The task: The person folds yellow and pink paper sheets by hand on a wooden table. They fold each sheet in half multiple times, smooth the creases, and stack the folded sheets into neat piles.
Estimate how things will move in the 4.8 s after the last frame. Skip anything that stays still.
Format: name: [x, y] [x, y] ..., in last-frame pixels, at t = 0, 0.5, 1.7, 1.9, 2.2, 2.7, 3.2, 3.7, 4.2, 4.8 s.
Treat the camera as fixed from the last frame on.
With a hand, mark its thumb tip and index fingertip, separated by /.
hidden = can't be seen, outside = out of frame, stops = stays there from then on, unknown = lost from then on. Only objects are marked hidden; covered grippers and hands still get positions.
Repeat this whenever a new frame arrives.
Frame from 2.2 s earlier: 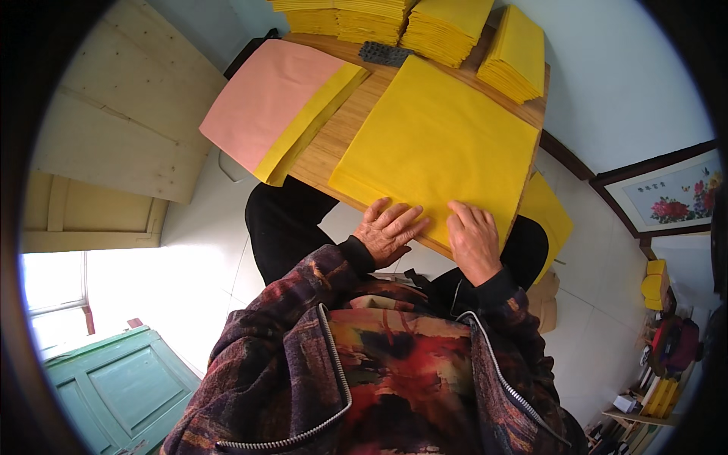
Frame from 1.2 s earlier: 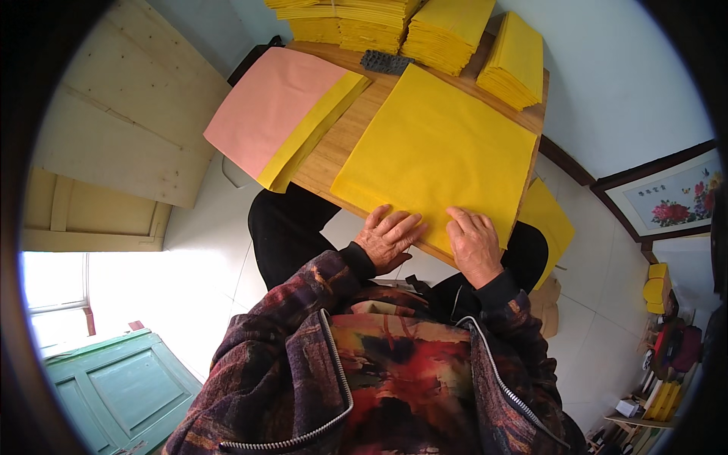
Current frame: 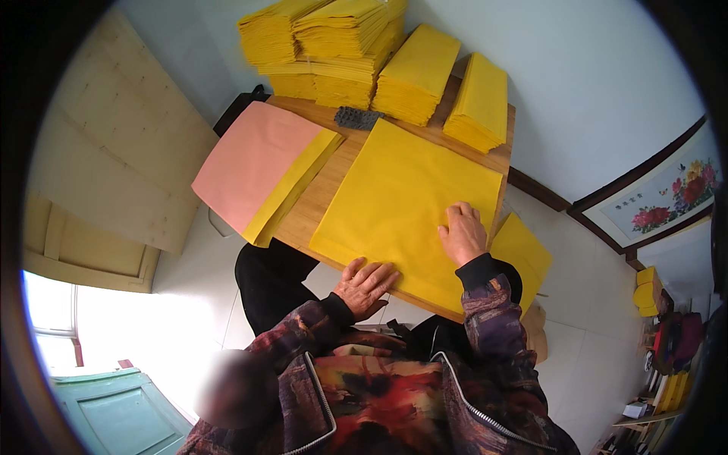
large yellow paper sheaf: [412, 208] [412, 208] [412, 208] [412, 208] [412, 208] [414, 212] [414, 212] [415, 212] [412, 212] [405, 227]
left hand: [385, 303]/[398, 275] [381, 301]/[396, 270] [346, 273]/[346, 220] [340, 262]/[344, 219] [333, 246]/[337, 219] [324, 236]/[332, 217] [369, 250]/[375, 235] [339, 237]/[342, 224] [333, 260]/[339, 223] [311, 257]/[328, 239]
right hand: [442, 228]/[451, 214] [457, 273]/[461, 259] [476, 297]/[478, 287] [476, 296]/[479, 285] [472, 291]/[477, 286] [466, 289]/[471, 284] [466, 291]/[475, 282] [463, 290]/[473, 281] [476, 294]/[473, 279] [471, 318]/[463, 293]

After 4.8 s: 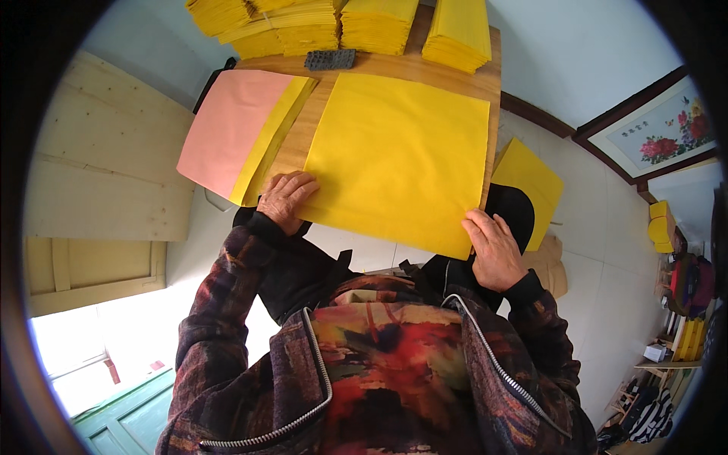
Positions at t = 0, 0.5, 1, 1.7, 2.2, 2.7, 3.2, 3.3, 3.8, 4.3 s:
large yellow paper sheaf: [398, 162] [401, 160] [398, 157] [397, 155] [397, 149] stops
left hand: [304, 208]/[317, 185] [300, 201]/[309, 191] [293, 201]/[303, 193] [307, 160]/[311, 160] [308, 155]/[307, 152] [311, 151]/[304, 153] [310, 150]/[299, 154] [310, 150]/[298, 154] [315, 151]/[308, 150] [312, 151]/[301, 152]
right hand: [481, 249]/[469, 222] [467, 251]/[466, 218] [469, 244]/[466, 227] [475, 200]/[478, 201] [473, 188]/[481, 191] [472, 187]/[480, 192] [470, 187]/[480, 193] [471, 186]/[481, 193] [473, 184]/[483, 181] [442, 189]/[456, 169]

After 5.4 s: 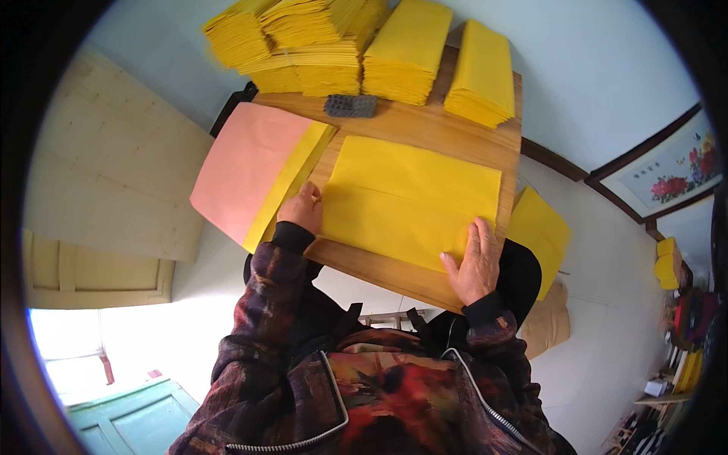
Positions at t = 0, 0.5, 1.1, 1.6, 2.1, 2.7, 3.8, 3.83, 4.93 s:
left hand: [318, 204]/[315, 196] [414, 244]/[410, 206] [355, 229]/[343, 194] unknown
right hand: [446, 256]/[474, 226] [451, 256]/[475, 224] [364, 252]/[374, 218] [426, 249]/[445, 211] [431, 252]/[458, 216] [455, 253]/[478, 218] [418, 244]/[434, 204] [424, 243]/[441, 204] [446, 247]/[458, 211]

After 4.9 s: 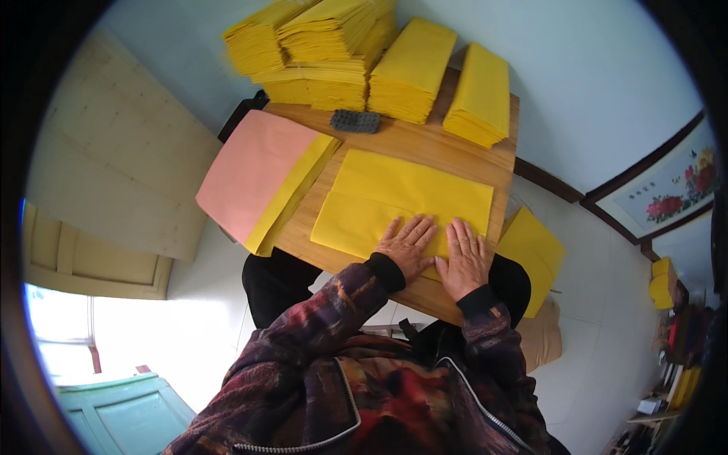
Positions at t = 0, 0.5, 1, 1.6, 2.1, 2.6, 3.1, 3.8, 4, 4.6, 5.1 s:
large yellow paper sheaf: [405, 208] [408, 212] [406, 213] [405, 236] [399, 231] [398, 227] [411, 225] [414, 245] [413, 245] [403, 260] [404, 255]
left hand: [427, 260]/[428, 226] [354, 239]/[342, 205] [352, 237]/[339, 205] [329, 270]/[340, 257] [342, 285]/[363, 277] [337, 265]/[341, 250] [355, 263]/[361, 245] [361, 293]/[356, 259] [351, 299]/[353, 261] [317, 275]/[324, 264] [320, 269]/[320, 260]
right hand: [439, 260]/[452, 225] [431, 260]/[446, 227] [442, 263]/[465, 231] [417, 296]/[427, 273] [467, 230]/[469, 212] [439, 269]/[447, 238] [465, 223]/[462, 196] [483, 300]/[484, 279] [462, 305]/[480, 274] [455, 330]/[461, 293] [469, 318]/[471, 288]

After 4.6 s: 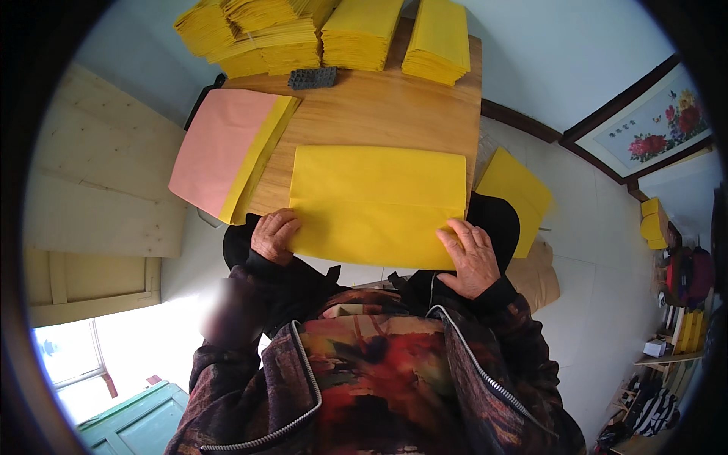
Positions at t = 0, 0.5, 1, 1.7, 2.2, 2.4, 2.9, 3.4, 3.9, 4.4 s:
large yellow paper sheaf: [379, 205] [378, 199] [377, 201] [378, 198] [378, 186] [378, 192] [378, 205] [376, 201] [376, 197] [377, 195]
left hand: [294, 235]/[299, 223] [296, 229]/[294, 219] [291, 233]/[299, 213] [299, 222]/[301, 213] [296, 208]/[296, 200] [294, 223]/[296, 213] [342, 234]/[354, 224] [391, 256]/[399, 226] [395, 255]/[399, 222] [398, 238]/[399, 204]
right hand: [444, 272]/[444, 232] [456, 257]/[454, 224] [460, 233]/[458, 226] [463, 230]/[463, 223] [464, 217]/[465, 211] [469, 229]/[465, 222] [436, 214]/[433, 186] [415, 198]/[402, 171] [411, 181]/[405, 170] [412, 172]/[411, 165]

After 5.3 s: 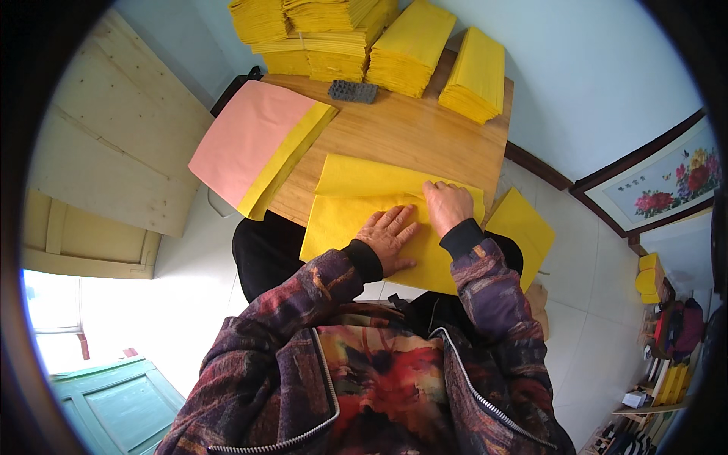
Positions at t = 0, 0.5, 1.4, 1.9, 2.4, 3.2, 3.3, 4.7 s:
left hand: [411, 263]/[417, 223] [414, 264]/[416, 223] [414, 264]/[416, 222] [414, 264]/[416, 223] [399, 264]/[411, 245] [399, 217]/[403, 181] stops
right hand: [432, 196]/[432, 194] [428, 205]/[427, 204] [425, 208]/[425, 206] [426, 211]/[426, 207] [424, 217]/[425, 211] [404, 221]/[414, 196] [401, 211]/[411, 188] [430, 213]/[447, 188]

